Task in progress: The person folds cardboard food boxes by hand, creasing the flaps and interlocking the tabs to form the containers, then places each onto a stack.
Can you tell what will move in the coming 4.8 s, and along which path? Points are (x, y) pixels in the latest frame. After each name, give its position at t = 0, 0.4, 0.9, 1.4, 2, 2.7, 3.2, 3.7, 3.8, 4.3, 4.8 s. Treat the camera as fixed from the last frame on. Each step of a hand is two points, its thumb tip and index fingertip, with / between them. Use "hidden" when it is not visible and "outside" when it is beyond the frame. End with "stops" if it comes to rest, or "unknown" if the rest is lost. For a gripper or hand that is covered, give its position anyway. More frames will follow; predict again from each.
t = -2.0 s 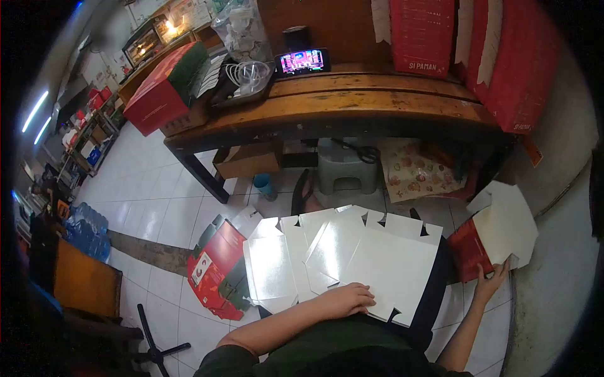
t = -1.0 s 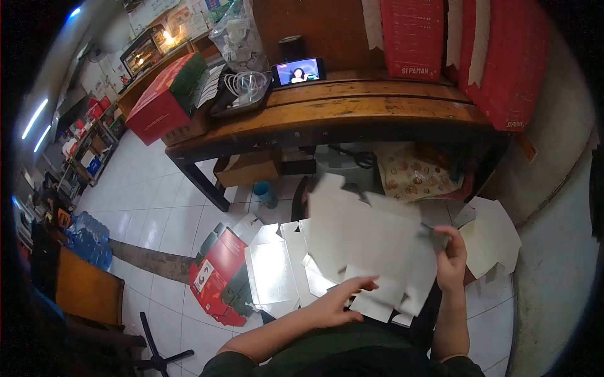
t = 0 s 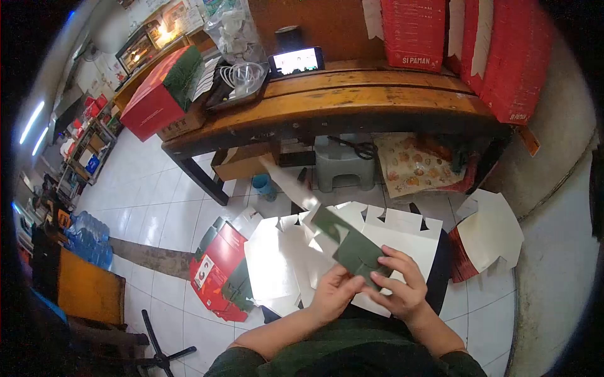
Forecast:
red and green cardboard food box: (340, 240) (381, 250) (364, 240) (374, 241) (339, 254) (323, 245) (328, 263) (330, 260) (323, 258) (335, 232) (343, 245)
left hand: (355, 275)/(366, 265) (357, 276)/(362, 264) (356, 280)/(359, 261) (349, 285)/(349, 274) (324, 260)/(331, 229) (296, 282)/(309, 237) (317, 270)/(319, 243) (346, 281)/(346, 255) (351, 283)/(350, 258) (341, 277)/(349, 268) (343, 277)/(348, 251)
right hand: (368, 285)/(375, 274) (390, 252)/(390, 233) (369, 269)/(370, 258) (403, 230)/(405, 206) (366, 299)/(360, 268) (358, 311)/(348, 301) (370, 300)/(360, 279) (365, 285)/(368, 268) (360, 285)/(364, 268) (372, 259)/(376, 233) (370, 257)/(380, 246)

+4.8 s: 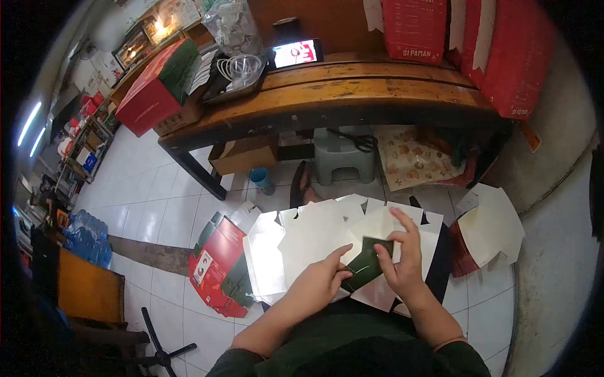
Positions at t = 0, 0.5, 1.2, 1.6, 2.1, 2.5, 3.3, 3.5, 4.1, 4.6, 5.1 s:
stack of nested folded food boxes: (483, 231) (483, 231) (487, 228) (467, 174) (373, 246) (332, 286) (344, 258) (345, 263) (355, 261) (362, 255) (509, 194)
red and green cardboard food box: (344, 240) (347, 249) (289, 198) (214, 196) (282, 228) (337, 226) (344, 234) (345, 246) (353, 245) (360, 239) (525, 184)
left hand: (344, 273)/(349, 246) (353, 282)/(357, 251) (283, 247)/(275, 232) (227, 280)/(194, 249) (271, 301)/(238, 277) (303, 292)/(273, 259) (315, 292)/(306, 289) (307, 295)/(308, 289) (300, 250)/(303, 247) (284, 254)/(289, 253) (374, 307)/(387, 285)
right hand: (372, 252)/(381, 241) (371, 271)/(367, 263) (480, 259)/(488, 256) (476, 236)/(493, 237) (390, 285)/(396, 252) (400, 290)/(417, 278) (391, 288)/(400, 259) (411, 272)/(387, 230) (403, 266)/(388, 236) (400, 288)/(415, 273) (507, 234)/(517, 241)

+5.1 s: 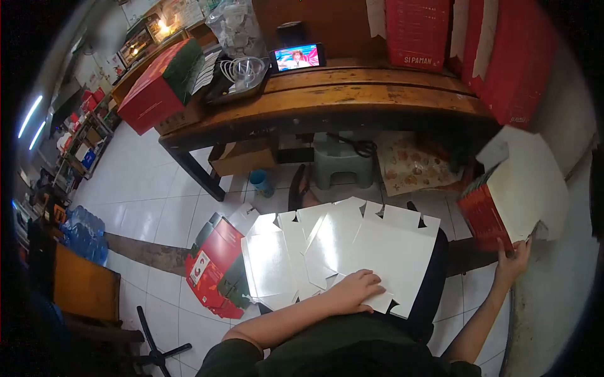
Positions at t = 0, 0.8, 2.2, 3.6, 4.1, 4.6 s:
stack of nested folded food boxes: (505, 200) (481, 235) stops
red and green cardboard food box: (521, 190) (488, 228) stops
red and green cardboard food box: (379, 254) (369, 243) (335, 232) (388, 242) (345, 234) (333, 262)
left hand: (370, 310)/(384, 289) (370, 291)/(377, 282) (360, 275)/(370, 265) (352, 284)/(356, 274) (310, 251)/(325, 230) (328, 260)/(335, 243)
right hand: (503, 239)/(513, 247) (457, 242)/(454, 237) (375, 280)/(381, 270) (418, 228)/(420, 206) (364, 297)/(362, 277) (367, 290)/(363, 268)

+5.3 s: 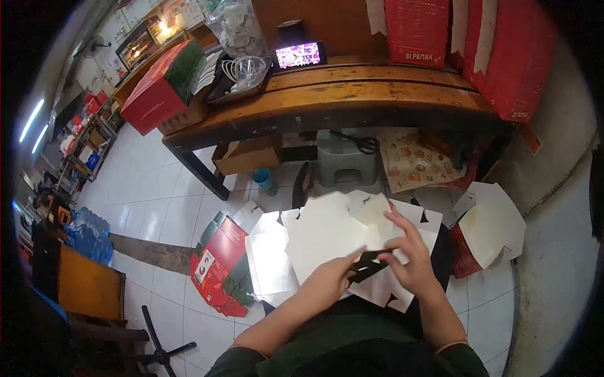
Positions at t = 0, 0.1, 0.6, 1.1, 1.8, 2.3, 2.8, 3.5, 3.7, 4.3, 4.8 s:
stack of nested folded food boxes: (483, 231) (483, 231) (483, 231) (485, 230) (486, 173) (352, 282) (323, 275) (330, 258) (336, 263) (339, 262) (342, 254)
red and green cardboard food box: (491, 224) (491, 224) (491, 224) (491, 223) (510, 158) hidden hidden hidden hidden hidden hidden
red and green cardboard food box: (344, 238) (349, 243) (350, 244) (339, 230) (237, 198) (318, 239) (350, 205) (348, 225) (353, 236) (353, 238) (353, 231)
left hand: (350, 273)/(358, 253) (349, 273)/(352, 244) (356, 280)/(356, 243) (322, 258)/(320, 248) (229, 272)/(221, 244) (296, 305)/(274, 272) (318, 287)/(294, 251) (313, 289)/(307, 284) (308, 291)/(308, 288) (303, 247)/(298, 230) (306, 233)/(303, 230)
right hand: (376, 262)/(381, 244) (384, 260)/(390, 246) (371, 267)/(369, 257) (478, 268)/(493, 252) (497, 239)/(508, 244) (393, 270)/(393, 245) (412, 263)/(414, 257) (390, 271)/(402, 257) (398, 240)/(396, 218) (412, 252)/(400, 218) (408, 249)/(394, 228)

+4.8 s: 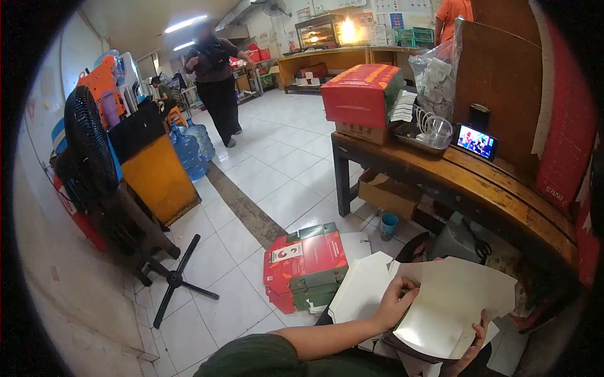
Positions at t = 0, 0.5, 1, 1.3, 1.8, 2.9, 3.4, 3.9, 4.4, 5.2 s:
left hand: (416, 290)/(413, 286) (415, 293)/(412, 288) (401, 299)/(404, 294) (404, 303)/(409, 292) (400, 306)/(402, 293) (408, 316)/(412, 307) stops
right hand: (473, 344)/(472, 324) (470, 345)/(476, 327) (440, 360)/(461, 344) (440, 359)/(460, 339) stops

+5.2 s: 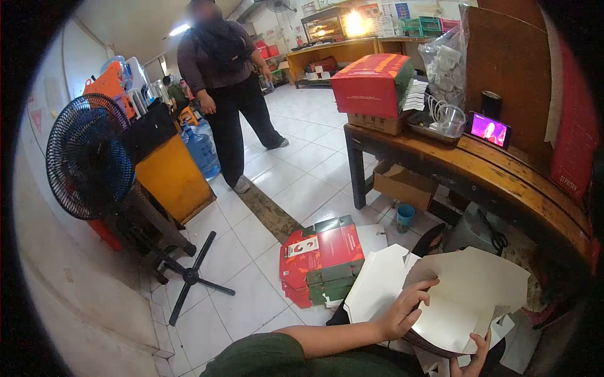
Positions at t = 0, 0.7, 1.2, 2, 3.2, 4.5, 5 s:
stack of nested folded food boxes: (455, 313) (455, 313) (455, 312) (457, 310) (455, 315) hidden (536, 354)
red and green cardboard food box: (462, 302) (462, 302) (461, 301) (463, 299) (462, 301) hidden (541, 354)
left hand: (421, 311)/(427, 301) (420, 312)/(428, 302) (420, 311)/(427, 301) (422, 312)/(427, 302) (407, 319)/(425, 293) unknown
right hand: (455, 354)/(472, 334) (453, 354)/(473, 333) (453, 354)/(473, 333) (454, 354)/(474, 332) (478, 355)/(503, 330) unknown

